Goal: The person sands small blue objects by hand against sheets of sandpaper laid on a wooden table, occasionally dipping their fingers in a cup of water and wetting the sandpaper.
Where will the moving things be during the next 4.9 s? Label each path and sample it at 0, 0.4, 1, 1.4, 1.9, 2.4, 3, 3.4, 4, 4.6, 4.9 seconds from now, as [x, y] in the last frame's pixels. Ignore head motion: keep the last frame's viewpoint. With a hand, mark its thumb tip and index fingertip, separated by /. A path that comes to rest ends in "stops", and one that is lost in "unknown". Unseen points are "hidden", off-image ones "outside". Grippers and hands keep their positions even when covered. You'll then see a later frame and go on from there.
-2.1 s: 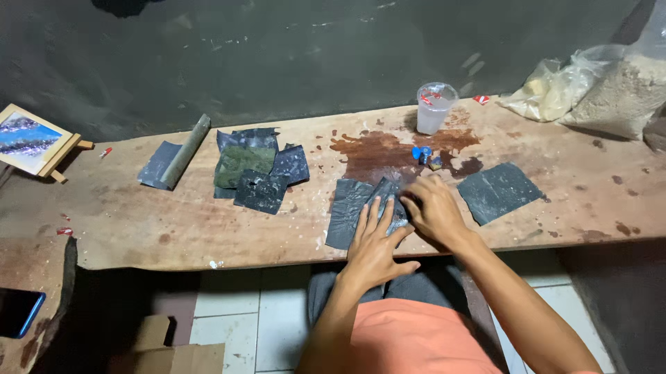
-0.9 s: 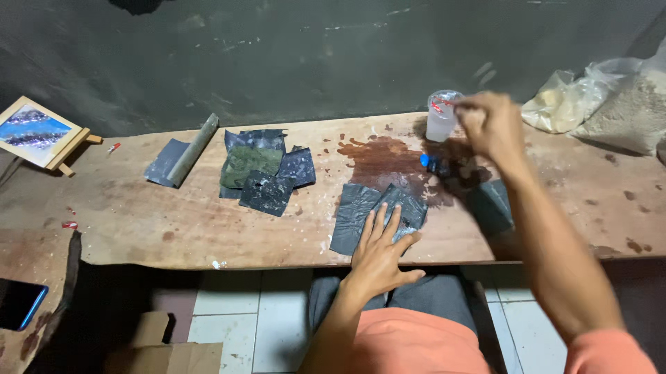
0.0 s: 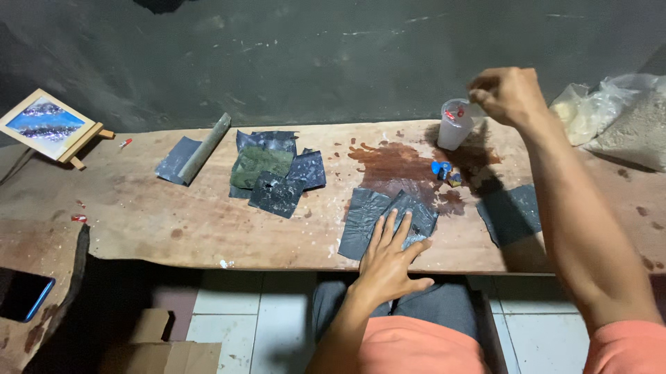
small bright blue round piece: [437, 167] [437, 167] [437, 167] [437, 167] [434, 168] [429, 185] [421, 209] [417, 204] [419, 210] [420, 215] [421, 218]
right hand: [472, 97]/[469, 91] [458, 101]/[456, 97] [397, 159]/[398, 160] [449, 162]/[442, 149] [440, 178]/[434, 162] [446, 183]/[441, 176] [428, 216]/[426, 216] [425, 213]/[422, 212] [420, 207]/[416, 211] [425, 209]/[417, 211] [433, 227]/[426, 227]

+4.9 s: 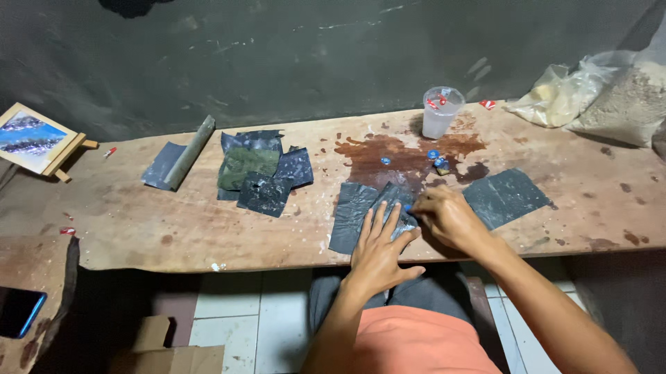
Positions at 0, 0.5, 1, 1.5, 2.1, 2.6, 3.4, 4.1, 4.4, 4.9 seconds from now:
small bright blue round piece: [408, 208] [400, 196] [408, 202] [410, 212] [410, 212] [410, 213] hidden hidden [411, 217] [409, 210]
right hand: [421, 216]/[413, 217] [407, 201]/[402, 196] [417, 207]/[413, 206] [422, 217]/[419, 218] [422, 218]/[419, 216] [424, 223]/[422, 221] [417, 204]/[416, 203] [416, 200]/[415, 202] [427, 225]/[425, 222] [426, 219]/[422, 215]

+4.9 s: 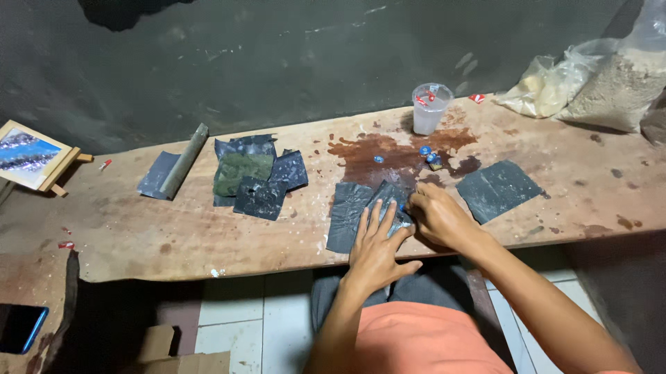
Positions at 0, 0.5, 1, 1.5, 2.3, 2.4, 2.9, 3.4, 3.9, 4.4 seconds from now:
small bright blue round piece: [403, 207] [396, 195] [405, 213] [406, 205] [399, 202] [399, 201] [399, 196] [393, 192] [396, 196] [406, 209]
right hand: [420, 215]/[415, 211] [409, 201]/[407, 201] [414, 219]/[414, 213] [411, 202]/[410, 198] [411, 211]/[408, 208] [414, 217]/[413, 214] [409, 201]/[405, 201] [402, 196]/[403, 195] [405, 204]/[404, 202] [415, 214]/[416, 215]

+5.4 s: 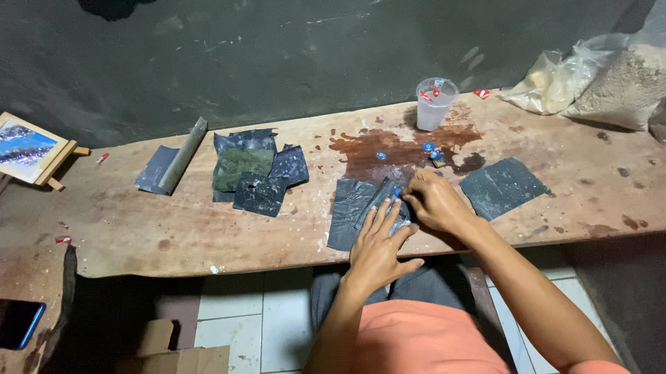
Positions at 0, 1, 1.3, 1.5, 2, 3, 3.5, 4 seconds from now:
small bright blue round piece: [398, 192] [401, 196] [402, 197] [409, 208] [414, 199] [429, 194] [429, 198] [418, 203]
wet dark sandpaper sheet with curled edge: [389, 205] [389, 205] [389, 205] [389, 205] [393, 212] [398, 188] [408, 197] [404, 198]
left hand: [420, 263]/[416, 229] [421, 261]/[416, 227] [422, 260]/[417, 227] [424, 258]/[416, 224] [386, 192]/[377, 184] [382, 163]/[382, 163] [388, 188]/[379, 175] [414, 218]/[400, 188]
right hand: [405, 197]/[409, 197] [410, 203]/[414, 200] [412, 207]/[414, 204] [419, 217]/[422, 215] [420, 203]/[415, 197] [436, 199]/[431, 183] [434, 198]/[429, 186] [424, 206]/[421, 198]

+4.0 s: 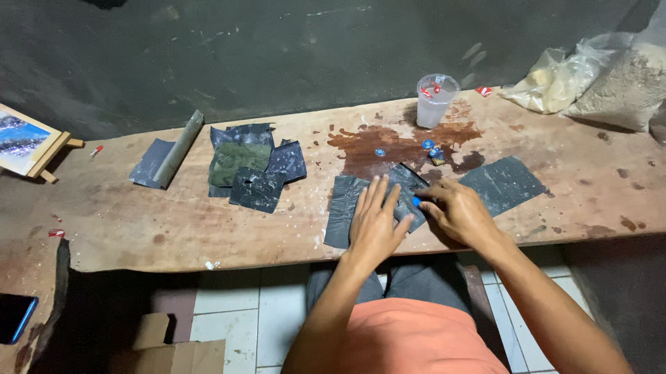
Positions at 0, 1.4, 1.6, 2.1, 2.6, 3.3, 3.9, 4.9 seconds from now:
small bright blue round piece: [416, 202] [404, 199] [413, 212] [407, 200] [404, 196] [405, 195] [407, 196] [418, 215]
right hand: [422, 205]/[419, 197] [415, 209]/[408, 207] [423, 222]/[417, 220] [416, 210]/[411, 208] [413, 208]/[410, 205] [412, 205]/[412, 203] [413, 207]/[413, 204] [423, 224]/[424, 223]

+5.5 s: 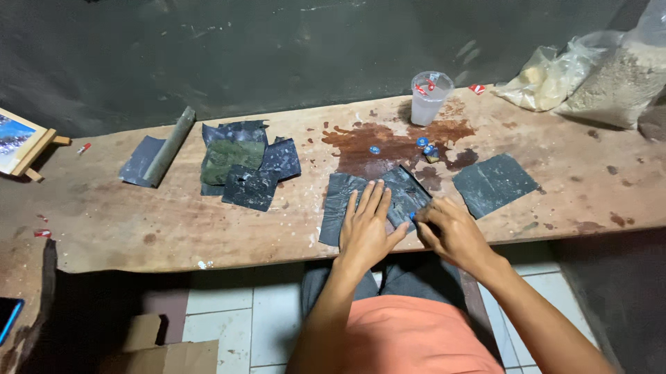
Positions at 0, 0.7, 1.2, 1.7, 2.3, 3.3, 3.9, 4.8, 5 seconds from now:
small bright blue round piece: [412, 216] [415, 216] [401, 214] [388, 211] [390, 216] [397, 220] [394, 220] [392, 215] [392, 213]
wet dark sandpaper sheet with curled edge: [401, 197] [401, 197] [401, 197] [401, 197] [401, 197] [401, 197] [401, 197] [391, 183] [397, 193]
left hand: [406, 225]/[389, 191] [408, 227]/[388, 192] [408, 236]/[387, 199] [398, 234]/[382, 201] [400, 260]/[386, 212] [378, 258]/[380, 208] stops
right hand: [418, 224]/[421, 224] [420, 224]/[424, 225] [416, 222]/[418, 221] [394, 222]/[395, 219] [394, 225]/[396, 223] [401, 228]/[405, 228] [398, 229]/[401, 228] [388, 214]/[392, 212] [397, 222]/[402, 220]

